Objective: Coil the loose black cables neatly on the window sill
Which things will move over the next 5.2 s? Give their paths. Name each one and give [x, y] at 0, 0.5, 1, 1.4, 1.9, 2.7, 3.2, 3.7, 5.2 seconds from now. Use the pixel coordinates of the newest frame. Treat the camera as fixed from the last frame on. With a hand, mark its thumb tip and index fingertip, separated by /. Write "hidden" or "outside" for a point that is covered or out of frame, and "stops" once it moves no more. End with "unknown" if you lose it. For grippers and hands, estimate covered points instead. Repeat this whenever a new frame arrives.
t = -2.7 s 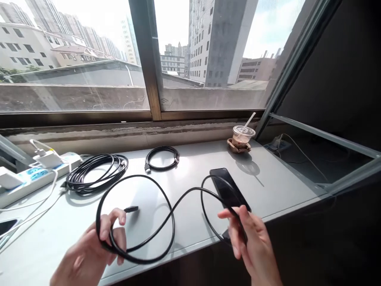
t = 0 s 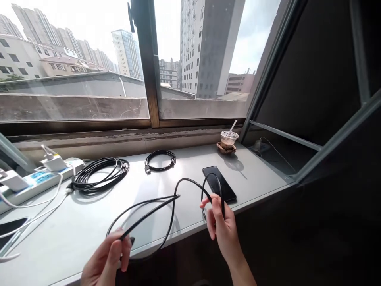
black HDMI cable: [173, 203] [166, 206] [168, 206] [174, 208] [163, 213] [164, 220] [166, 216] [164, 152] [107, 140]
right hand: [212, 198]/[201, 208] [192, 198]/[186, 203] [210, 196]/[199, 199] [230, 197]/[212, 190] [185, 219]/[170, 211] [161, 268]/[159, 248] [173, 223]/[170, 217] [147, 135]/[150, 126] [130, 118]/[136, 125]

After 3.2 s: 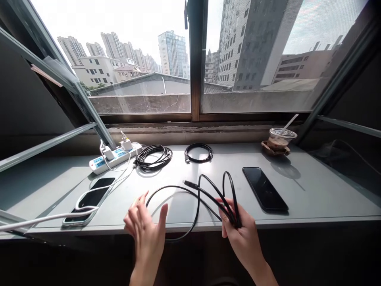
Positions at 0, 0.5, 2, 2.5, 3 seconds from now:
black HDMI cable: [199, 203] [200, 138] [175, 116] [188, 111] [186, 114]
left hand: [165, 203]/[152, 193] [179, 131]/[194, 139] unknown
right hand: [218, 210]/[213, 203] [202, 124]/[202, 116] [187, 108]/[190, 115] [192, 103]/[196, 114] [192, 99]/[201, 118]

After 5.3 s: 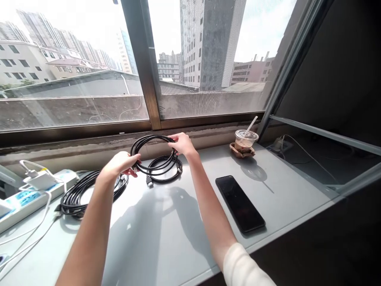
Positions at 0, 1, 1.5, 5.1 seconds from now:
black HDMI cable: [154, 154] [164, 170] [161, 172] [161, 172]
black HDMI cable: [89, 192] [89, 192] [87, 198] [168, 156]
left hand: [142, 158]/[140, 167] [136, 155]/[133, 162] [122, 173]/[117, 175] [142, 139]/[112, 95]
right hand: [170, 145]/[165, 139] [172, 160]/[174, 159] [170, 145]/[170, 141] [118, 94]/[98, 86]

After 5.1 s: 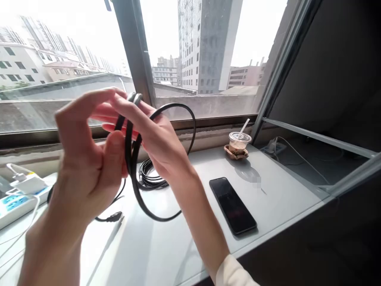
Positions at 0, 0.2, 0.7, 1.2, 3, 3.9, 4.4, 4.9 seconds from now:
black HDMI cable: [152, 159] [166, 154] [178, 150] [156, 160] [126, 116] [85, 134] [84, 134] [98, 137]
black HDMI cable: [110, 203] [110, 203] [94, 196] [92, 198] [75, 204] stops
left hand: [125, 142]/[98, 99] [80, 126]/[101, 101] [91, 175]/[92, 168] [86, 166]/[86, 169] [140, 138]/[150, 133] [12, 117]/[75, 128] unknown
right hand: [102, 99]/[84, 91] [131, 99]/[120, 102] [137, 151]/[132, 152] [147, 117]/[155, 126] [119, 106]/[120, 60] [111, 114]/[104, 76] [116, 101]/[109, 87] [111, 104]/[103, 87]

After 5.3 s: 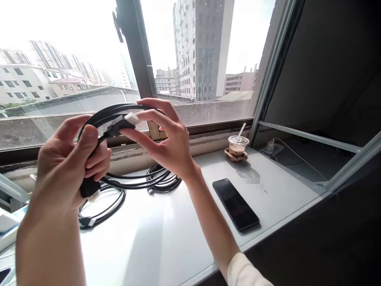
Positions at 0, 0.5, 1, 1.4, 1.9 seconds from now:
black HDMI cable: [122, 145] [141, 147] [148, 151] [144, 149] [160, 154]
left hand: [99, 132]/[95, 120] [123, 143]/[124, 151] [122, 136]/[126, 142] [116, 126]/[113, 142] [146, 152]/[142, 143]
right hand: [122, 131]/[132, 125] [153, 110]/[160, 114] unknown

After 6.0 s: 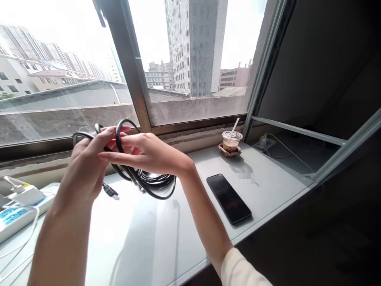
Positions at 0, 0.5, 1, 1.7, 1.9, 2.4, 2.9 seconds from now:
black HDMI cable: [122, 157] [86, 145] [97, 143] [118, 145] [118, 145] [149, 143] [141, 169]
left hand: [120, 125]/[122, 133] [74, 124]/[87, 126] unknown
right hand: [100, 159]/[124, 167] [150, 102]/[131, 110] [155, 91]/[156, 78] [124, 113]/[115, 113] [93, 119]/[104, 132] [139, 104]/[142, 108] [102, 172]/[101, 158]

